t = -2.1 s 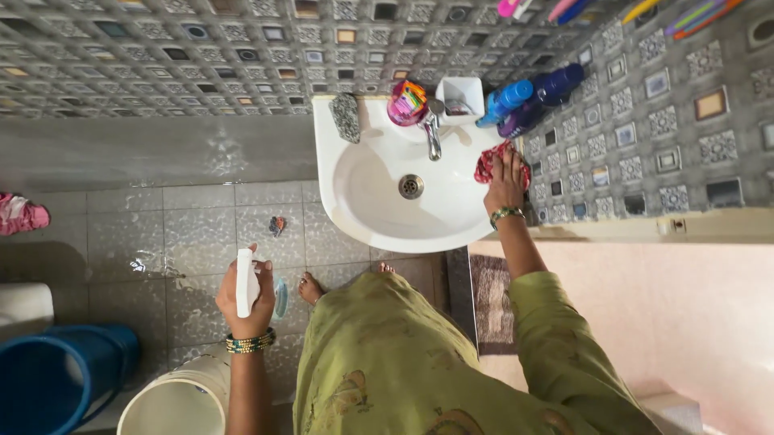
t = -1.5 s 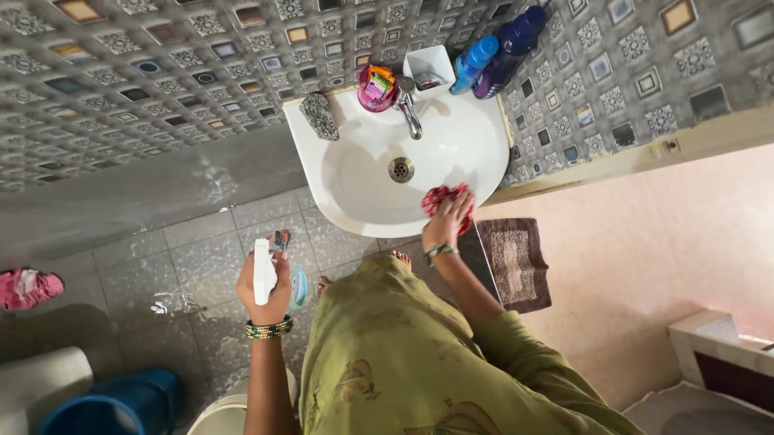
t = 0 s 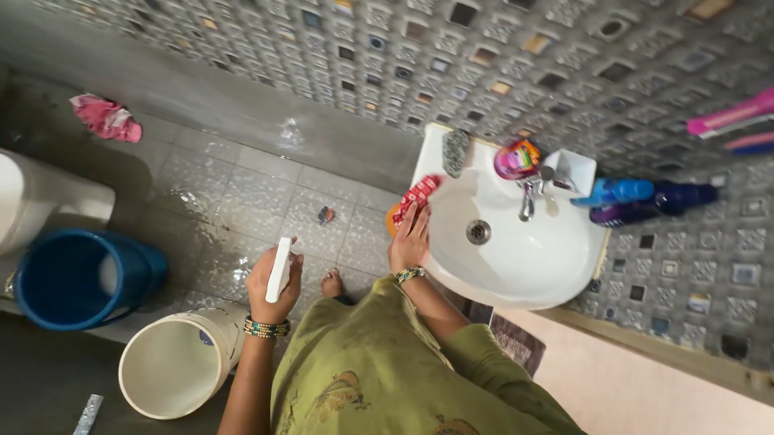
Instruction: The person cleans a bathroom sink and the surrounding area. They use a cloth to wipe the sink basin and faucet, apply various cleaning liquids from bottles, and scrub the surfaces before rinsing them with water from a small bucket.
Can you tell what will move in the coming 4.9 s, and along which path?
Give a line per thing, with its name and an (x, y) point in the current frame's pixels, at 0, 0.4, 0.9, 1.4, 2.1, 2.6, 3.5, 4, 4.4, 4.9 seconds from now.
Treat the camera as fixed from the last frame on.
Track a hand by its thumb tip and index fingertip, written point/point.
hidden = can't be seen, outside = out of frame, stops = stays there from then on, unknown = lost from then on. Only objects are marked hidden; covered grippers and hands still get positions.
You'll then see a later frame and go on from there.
red patterned cloth: (416, 197) (393, 140) (378, 146) (388, 158) (352, 207) (320, 250) (334, 302) (324, 298) (401, 260) (404, 160)
spray bottle with white trigger head: (281, 272) (204, 249) (118, 217) (123, 226) (136, 245) (207, 292) (358, 279) (347, 257) (298, 248) (249, 240)
left hand: (298, 256)/(294, 247) (223, 232)/(217, 218) (139, 200)/(133, 187) (137, 212)/(133, 201) (149, 228)/(141, 220) (223, 280)/(211, 265) (134, 258)/(98, 236) (287, 260)/(294, 223) (306, 246)/(310, 240) (256, 231)/(257, 232)
right hand: (403, 223)/(419, 201) (383, 164)/(395, 143) (362, 180)/(368, 156) (382, 178)/(383, 153) (395, 176)/(405, 166) (309, 254)/(333, 253) (338, 295)/(354, 265) (320, 279)/(339, 256) (414, 241)/(417, 224) (373, 172)/(390, 157)

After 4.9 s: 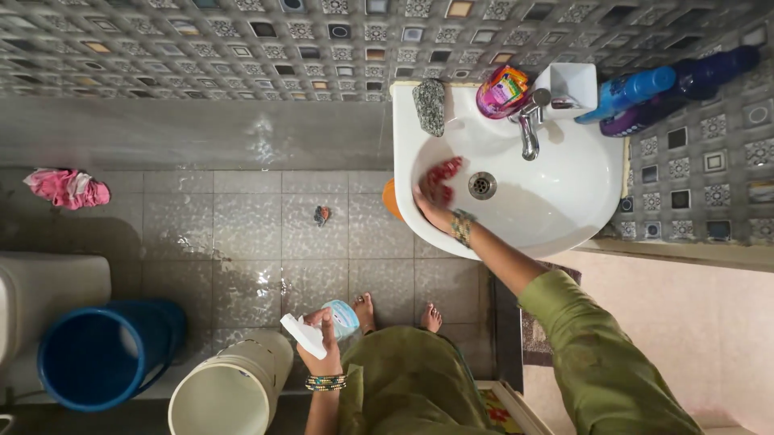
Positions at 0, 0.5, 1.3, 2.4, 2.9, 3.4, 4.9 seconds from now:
red patterned cloth: (441, 179) (491, 237) (544, 183) (479, 256) (475, 254) (594, 241) hidden
spray bottle with white trigger head: (323, 327) (332, 321) (374, 267) (355, 234) (359, 209) (353, 213) (361, 226)
left hand: (327, 315)/(327, 314) (338, 311)/(337, 308) (383, 261)/(379, 259) (364, 220)/(354, 213) (373, 212)/(361, 197) (374, 207)/(364, 191) (373, 219)/(364, 203)
right hand: (415, 203)/(424, 180) (478, 222)/(467, 223) (512, 208)/(513, 187) (452, 246)/(457, 242) (452, 248)/(471, 253) (579, 252)/(607, 239) (566, 208)/(568, 183)

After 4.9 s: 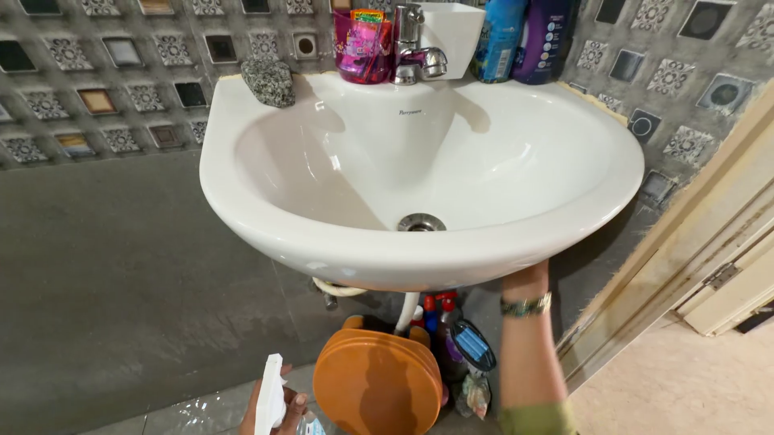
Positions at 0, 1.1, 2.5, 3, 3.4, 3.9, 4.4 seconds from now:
red patterned cloth: hidden (458, 366) (249, 204) (300, 225) (447, 319) (517, 383) (441, 316)
spray bottle with white trigger head: (281, 405) (272, 402) (263, 384) (264, 382) (270, 381) stops
left hand: (300, 383)/(283, 360) (290, 381)/(273, 360) (277, 377)/(268, 362) (275, 376)/(261, 361) (286, 377)/(268, 366) (288, 372)/(274, 364) (290, 373)/(276, 364)
right hand: (556, 200)/(536, 176) (401, 362)/(419, 329) (247, 205)/(228, 168) (297, 232)/(282, 198) (394, 301)/(382, 274) (531, 391)/(514, 358) (448, 306)/(460, 290)

